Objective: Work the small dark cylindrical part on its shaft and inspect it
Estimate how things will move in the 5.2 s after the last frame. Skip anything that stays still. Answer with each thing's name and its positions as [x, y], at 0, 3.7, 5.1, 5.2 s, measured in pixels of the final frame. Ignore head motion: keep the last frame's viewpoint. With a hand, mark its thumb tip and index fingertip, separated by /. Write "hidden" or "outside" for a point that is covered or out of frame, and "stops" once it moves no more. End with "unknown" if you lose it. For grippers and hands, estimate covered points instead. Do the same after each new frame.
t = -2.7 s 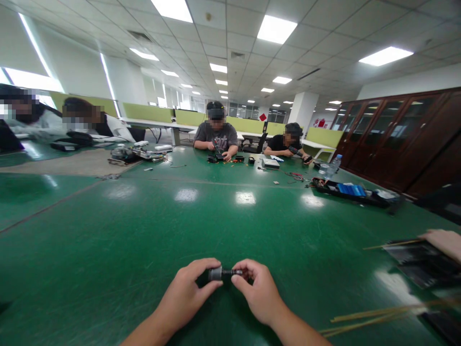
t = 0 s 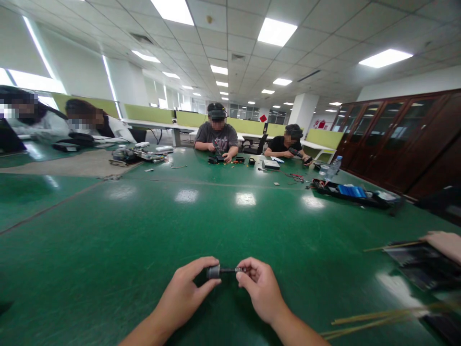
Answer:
small dark cylindrical part with shaft: [219, 272] hidden hidden [186, 272]
right hand: [239, 273]/[237, 272] [230, 286]/[220, 295] [230, 290]/[224, 288] [232, 286]/[228, 277]

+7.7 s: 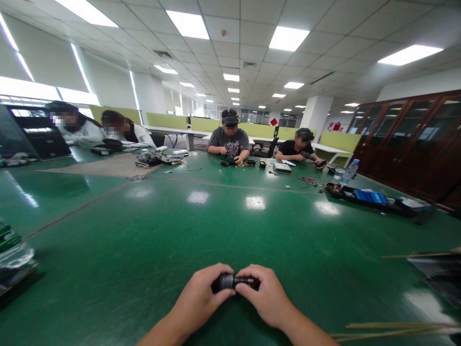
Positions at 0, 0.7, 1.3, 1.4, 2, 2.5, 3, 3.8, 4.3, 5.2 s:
small dark cylindrical part with shaft: [232, 282] [232, 275] [227, 281] [223, 280] [208, 288] [207, 289] [208, 288] [208, 289] [208, 287] [206, 286]
left hand: [231, 291]/[234, 278] [233, 284]/[234, 272] [226, 289]/[229, 275] [221, 289]/[225, 275] [206, 298]/[209, 283] [205, 298]/[209, 283] [206, 298]/[209, 281] [207, 297]/[209, 281] [206, 298]/[209, 282] [203, 294]/[207, 278]
right hand: [240, 286]/[237, 282] [241, 280]/[237, 277] [236, 286]/[232, 281] [232, 287]/[228, 282] [217, 294]/[214, 288] [216, 296]/[213, 290] [218, 296]/[215, 289] [218, 294]/[218, 289] [218, 294]/[217, 289] [222, 290]/[222, 286]

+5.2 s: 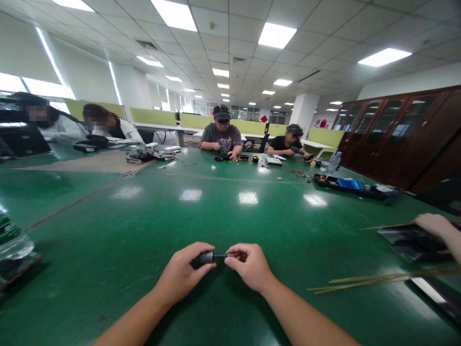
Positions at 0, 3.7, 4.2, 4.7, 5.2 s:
small dark cylindrical part with shaft: [213, 257] hidden hidden [187, 248] [220, 252]
right hand: [227, 259]/[227, 257] [231, 263]/[222, 261] [231, 267]/[221, 261] [228, 266]/[225, 249] [229, 263]/[228, 244]

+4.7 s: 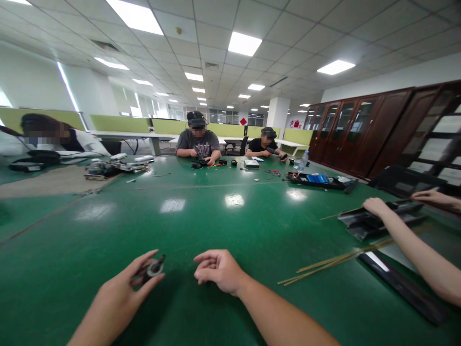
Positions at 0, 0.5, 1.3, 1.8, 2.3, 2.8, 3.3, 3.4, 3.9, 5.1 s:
small dark cylindrical part with shaft: [152, 269] [190, 266] [193, 268] [191, 268] [191, 268] [190, 267] stops
left hand: [171, 272]/[166, 254] [187, 272]/[189, 257] [189, 276]/[190, 261] [188, 276]/[190, 260] [188, 276]/[189, 260] [187, 275]/[189, 260] [187, 275]/[188, 259] stops
right hand: [196, 279]/[195, 261] [199, 275]/[198, 256] [198, 271]/[196, 266] [197, 272]/[197, 267] [198, 270]/[197, 267] [198, 269]/[198, 266] [198, 268]/[198, 265] [199, 268]/[198, 265] [199, 267]/[199, 265] [201, 265]/[199, 263]

